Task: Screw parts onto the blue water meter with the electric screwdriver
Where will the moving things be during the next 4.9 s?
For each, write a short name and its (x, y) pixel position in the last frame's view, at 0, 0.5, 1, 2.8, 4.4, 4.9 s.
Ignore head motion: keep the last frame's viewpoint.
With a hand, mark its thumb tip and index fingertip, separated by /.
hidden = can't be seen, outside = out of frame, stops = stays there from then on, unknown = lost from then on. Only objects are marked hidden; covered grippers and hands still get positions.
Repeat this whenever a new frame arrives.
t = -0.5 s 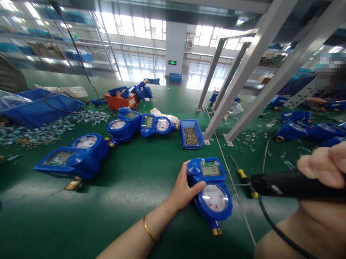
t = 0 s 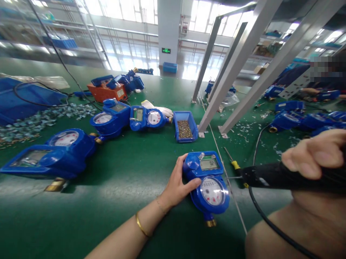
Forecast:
blue water meter: (208, 183) (208, 182) (207, 183) (210, 191) (212, 199) (211, 197)
black corded electric screwdriver: hidden (294, 138) (286, 155) hidden (251, 175) (242, 151)
left hand: (201, 181)/(190, 155) (201, 180)/(191, 156) (202, 181)/(191, 157) (197, 175)/(194, 158) (194, 175)/(195, 161) (195, 175)/(196, 163)

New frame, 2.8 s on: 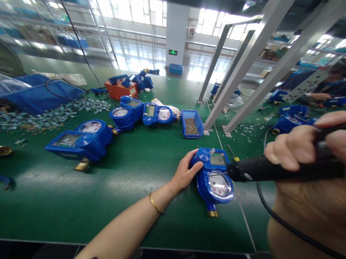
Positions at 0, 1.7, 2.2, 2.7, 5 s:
black corded electric screwdriver: hidden (248, 153) (238, 137) (230, 123) (345, 117)
left hand: (203, 162)/(200, 150) (200, 162)/(200, 153) (201, 161)/(201, 154) (211, 178)/(199, 163) (210, 173)/(196, 157)

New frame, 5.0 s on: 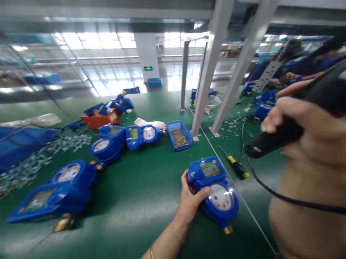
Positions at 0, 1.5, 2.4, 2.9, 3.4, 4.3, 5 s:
blue water meter: (214, 189) (204, 185) (204, 185) (205, 185) (208, 185) (198, 181) (204, 190)
black corded electric screwdriver: (300, 115) (260, 115) (259, 114) (272, 112) (286, 128) (269, 161) (269, 161)
left hand: (208, 188)/(192, 170) (204, 180)/(192, 173) (202, 180)/(190, 173) (203, 179)/(191, 172) (205, 183)/(194, 171) (190, 177)/(183, 168) (203, 193)/(188, 168)
right hand: (280, 99)/(289, 99) (227, 121)/(232, 119) (226, 124)/(232, 119) (234, 118)/(238, 119) (270, 119)/(276, 124) (191, 194)/(213, 159) (205, 194)/(212, 158)

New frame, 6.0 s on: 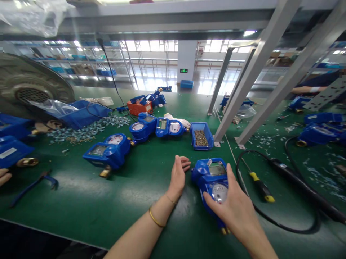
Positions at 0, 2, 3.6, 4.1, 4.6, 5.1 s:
blue water meter: (213, 185) (206, 183) (205, 184) (204, 184) (205, 185) (206, 185)
black corded electric screwdriver: (305, 189) (305, 189) (328, 187) (282, 162) (258, 155) (256, 158)
left hand: (180, 155)/(189, 160) (197, 161)/(202, 166) (211, 174)/(205, 163) (207, 170)/(198, 163) (207, 172)/(200, 164) (208, 173)/(202, 164)
right hand: (206, 189)/(230, 164) (220, 178)/(207, 177) (319, 178)/outside (258, 152)/(275, 147) (235, 153)/(243, 150) (240, 150)/(247, 153)

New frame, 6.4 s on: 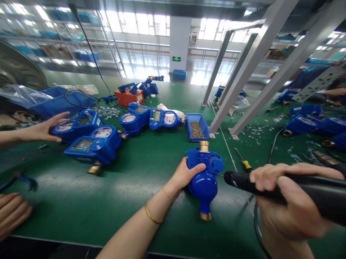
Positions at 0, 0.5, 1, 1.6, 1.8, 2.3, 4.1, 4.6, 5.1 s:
blue water meter: (204, 177) (203, 177) (204, 178) (204, 177) (204, 177) (210, 182) (211, 182) (208, 174) (215, 186)
black corded electric screwdriver: hidden (269, 186) (268, 185) (275, 188) (300, 180) (224, 157) (241, 160) (259, 164) (302, 172)
left hand: (206, 165)/(198, 157) (206, 165)/(198, 157) (206, 165)/(199, 157) (206, 165)/(200, 158) (207, 166)/(202, 159) (198, 178)/(197, 162) (197, 153)/(201, 160) (206, 164)/(196, 160) (214, 174)/(199, 167)

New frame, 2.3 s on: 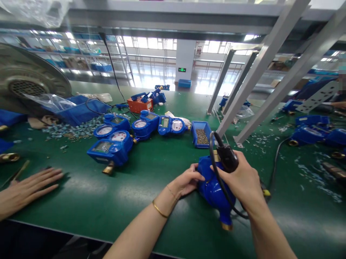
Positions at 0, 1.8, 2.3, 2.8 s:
blue water meter: (216, 186) (217, 186) (214, 178) (222, 190)
black corded electric screwdriver: (230, 162) (247, 165) (263, 168) (297, 173)
left hand: (205, 180)/(203, 166) (204, 157)/(207, 165) (212, 168)/(202, 165) (220, 178)/(205, 171)
right hand: (214, 164)/(226, 153) (227, 165)/(245, 160) unknown

